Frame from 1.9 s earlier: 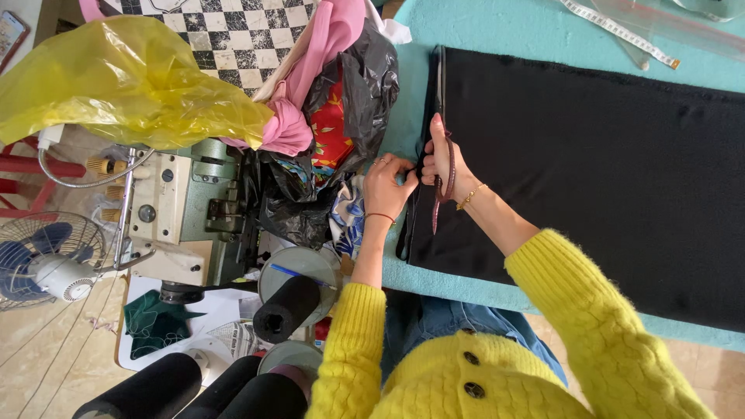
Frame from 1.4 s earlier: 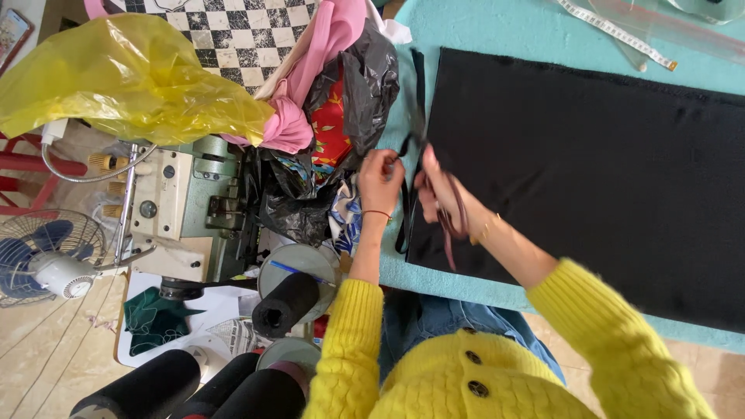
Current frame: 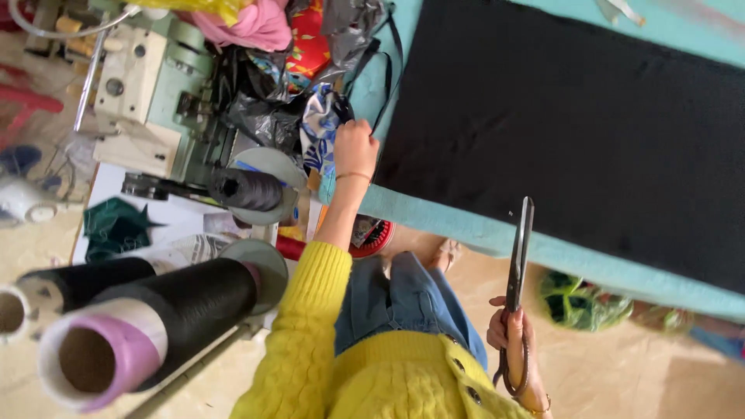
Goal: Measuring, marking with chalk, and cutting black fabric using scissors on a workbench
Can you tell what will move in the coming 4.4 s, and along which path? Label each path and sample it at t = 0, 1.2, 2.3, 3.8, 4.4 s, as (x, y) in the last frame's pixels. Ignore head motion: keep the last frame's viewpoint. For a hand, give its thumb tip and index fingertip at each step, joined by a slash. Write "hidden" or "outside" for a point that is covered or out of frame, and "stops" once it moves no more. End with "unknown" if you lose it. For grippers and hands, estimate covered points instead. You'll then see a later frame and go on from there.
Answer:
large tailor's scissors: (516, 297) (578, 198) outside outside outside
thin black fabric strip: (367, 81) (361, 198) (366, 193) stops
left hand: (365, 138)/(365, 139) (382, 249)/(363, 247) (493, 4)/outside outside outside
right hand: (517, 307)/(491, 303) (588, 215)/(556, 213) outside outside outside

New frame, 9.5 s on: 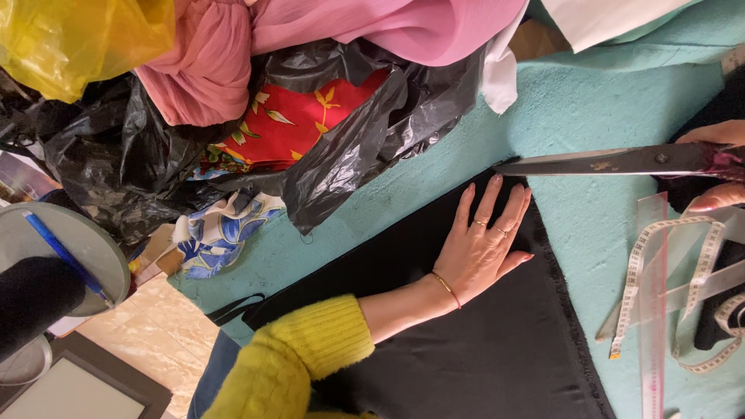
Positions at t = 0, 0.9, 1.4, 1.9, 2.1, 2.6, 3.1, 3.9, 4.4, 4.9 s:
large tailor's scissors: (658, 161) outside outside outside outside outside outside outside outside outside
large black fabric: (477, 349) (477, 349) (477, 349) (485, 381) stops
left hand: (534, 251)/(528, 192) (534, 225)/(514, 160) (465, 199)/(452, 185) (476, 237)/(480, 247) (469, 304)/(468, 314) (509, 266)/(530, 233) (502, 362)/(522, 336) outside outside outside
right hand: (698, 207)/(675, 148) outside outside outside outside outside outside outside outside outside

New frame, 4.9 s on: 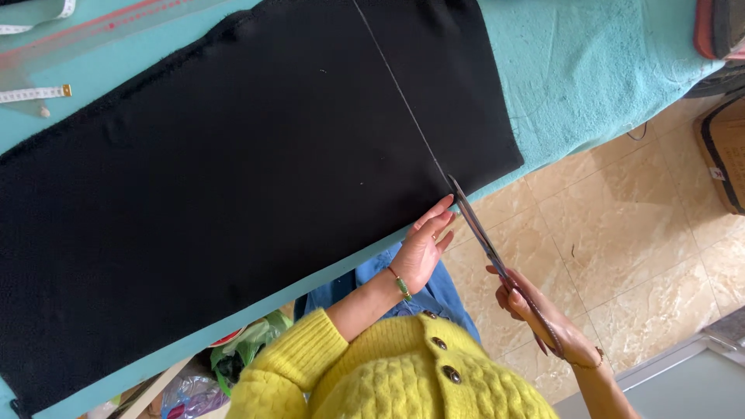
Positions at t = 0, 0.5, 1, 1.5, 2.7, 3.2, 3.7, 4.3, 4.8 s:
large tailor's scissors: (498, 265) (496, 264) (490, 257) (486, 254) (474, 227) (453, 192) (458, 194) (428, 152) (432, 147)
left hand: (444, 216)/(451, 197) (447, 216)/(450, 197) (447, 215)/(449, 196) (447, 212)/(447, 194) (426, 201)/(444, 196) (416, 201)/(436, 198) (402, 200)/(423, 198) (397, 199)/(418, 197) (385, 176)/(402, 170)
right hand: (512, 294)/(483, 271) (504, 286)/(482, 282) (495, 281)/(480, 278) (485, 264)/(494, 293) (475, 227)/(472, 253) (459, 196)/(462, 225) (452, 193)/(459, 220) (436, 161)/(431, 185) (435, 147)/(437, 174)

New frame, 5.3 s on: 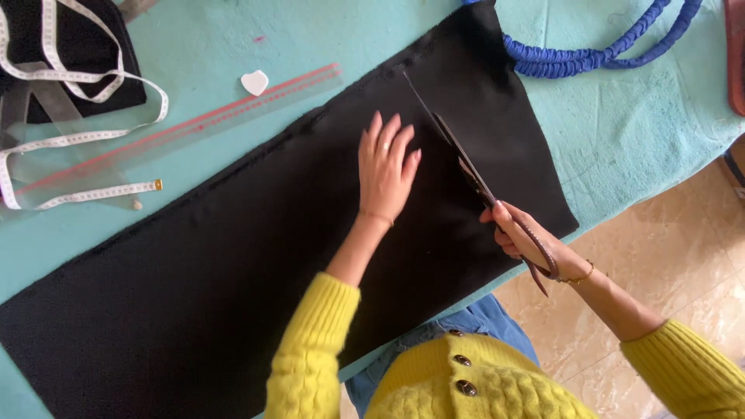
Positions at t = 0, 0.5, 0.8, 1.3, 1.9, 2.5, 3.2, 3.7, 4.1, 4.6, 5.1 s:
large tailor's scissors: (489, 198) (475, 175) (473, 172) (461, 157) (458, 146) (447, 132) (544, 114) (542, 133) stops
white tailor's chalk: (254, 83) (254, 83) (254, 83) (254, 83) (254, 83) (254, 83) (254, 83) (254, 83) (254, 83) (242, 83) (199, 219)
left hand: (419, 151)/(413, 129) (417, 112)/(407, 77) (415, 110)/(405, 75) (412, 109)/(403, 73) (413, 108)/(401, 72) (415, 108)/(397, 70) (411, 129)/(387, 94) (356, 273)/(318, 255) (355, 272)/(319, 255) (331, 301)/(286, 284) (246, 312)/(206, 294)
right hand: (495, 204)/(488, 226) (482, 182)/(470, 202) (475, 175)/(468, 195) (464, 156)/(460, 182) (455, 149)/(458, 174) (439, 135)/(447, 160) (539, 144)/(563, 115) (353, 120)/(346, 100) (266, 85)/(267, 60) (243, 99)/(250, 66) (206, 218)/(200, 215)

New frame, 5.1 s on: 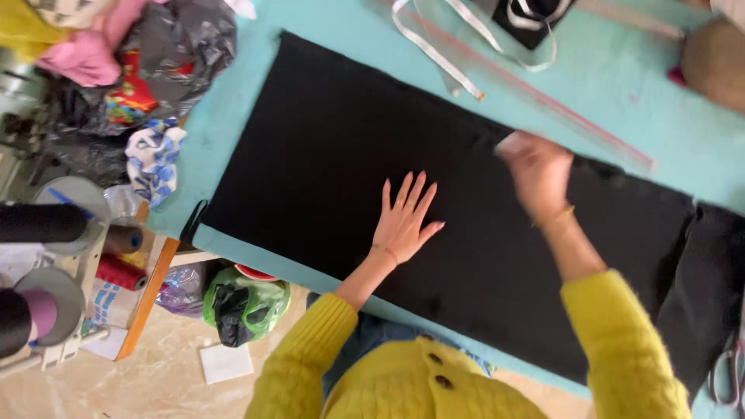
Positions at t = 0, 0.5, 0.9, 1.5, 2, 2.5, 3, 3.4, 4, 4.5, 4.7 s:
large black fabric: (442, 209) (442, 209) (442, 209) (431, 224) (428, 223) (423, 223) (423, 223) (423, 217) (408, 213) (411, 219) (418, 221)
white tailor's chalk: (510, 145) (520, 212) (605, 301) (611, 285) (491, 206) (528, 197) (681, 358) (698, 376) stops
left hand: (442, 224)/(435, 185) (448, 215)/(445, 178) (471, 184)/(472, 150) (503, 202)/(497, 197) (477, 215)/(486, 189) (482, 209)/(488, 181) (512, 243)/(517, 218) (607, 330)/(607, 328) (571, 260)/(567, 255) (581, 241)/(579, 237) (593, 249)/(594, 243)
right hand: (508, 149)/(513, 145) (514, 217)/(522, 214) (599, 301)/(606, 299) (610, 284)/(621, 283) (501, 205)/(498, 206) (530, 205)/(538, 204) (690, 356)/(705, 355) (691, 414)/(701, 411) (642, 367)/(650, 366) (626, 358)/(629, 356) (623, 356)/(626, 355)

